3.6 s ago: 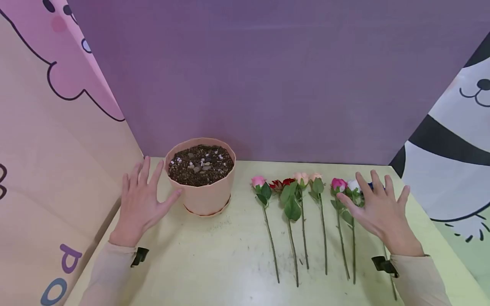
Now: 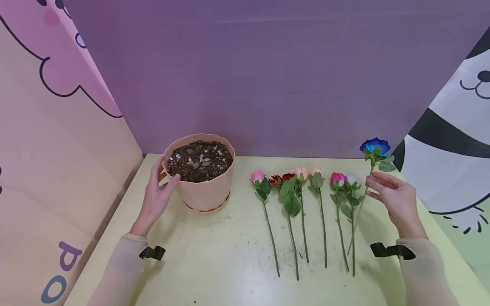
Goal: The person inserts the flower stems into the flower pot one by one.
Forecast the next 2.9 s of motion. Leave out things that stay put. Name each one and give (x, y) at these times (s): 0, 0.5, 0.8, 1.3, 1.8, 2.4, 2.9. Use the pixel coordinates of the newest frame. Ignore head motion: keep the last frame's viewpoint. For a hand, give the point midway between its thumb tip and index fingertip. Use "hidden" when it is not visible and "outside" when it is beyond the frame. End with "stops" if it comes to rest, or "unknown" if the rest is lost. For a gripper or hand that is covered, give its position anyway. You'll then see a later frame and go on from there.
blue rose: (372, 169) (375, 158) (369, 153) (365, 140) (352, 119) (327, 97) (284, 86)
right hand: (372, 176) (362, 162) (351, 153) (345, 139) (333, 126) (310, 109) (273, 102)

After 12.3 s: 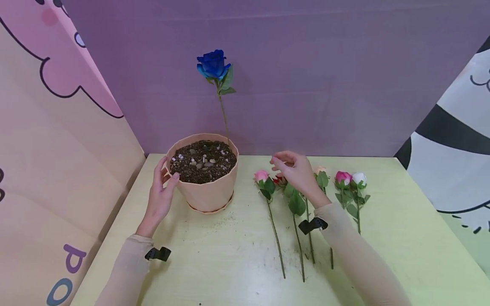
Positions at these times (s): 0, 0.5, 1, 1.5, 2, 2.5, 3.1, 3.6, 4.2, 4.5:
red sunflower: (294, 216) (294, 216) (294, 216) (293, 216) (295, 214) (296, 199) (289, 178) (284, 149) (263, 114) (237, 113)
right hand: (280, 158) (296, 188) (301, 213) (299, 218) (300, 218) (301, 200) (295, 182) (289, 154) (268, 123) (244, 119)

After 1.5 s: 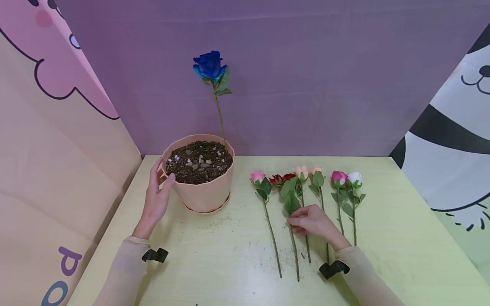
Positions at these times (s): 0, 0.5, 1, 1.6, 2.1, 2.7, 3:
red sunflower: (289, 216) (291, 214) (292, 198) (285, 177) (279, 149) (258, 115) (232, 114)
right hand: (295, 218) (297, 217) (297, 199) (291, 182) (284, 154) (263, 123) (240, 120)

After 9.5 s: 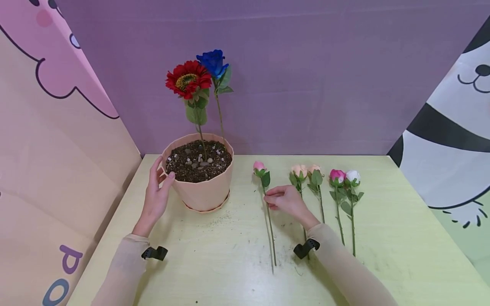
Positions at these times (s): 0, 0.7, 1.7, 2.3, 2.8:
light pink rose: (266, 198) (267, 161) (273, 123) (260, 98) (230, 108)
right hand: (273, 195) (274, 164) (278, 129) (264, 106) (238, 119)

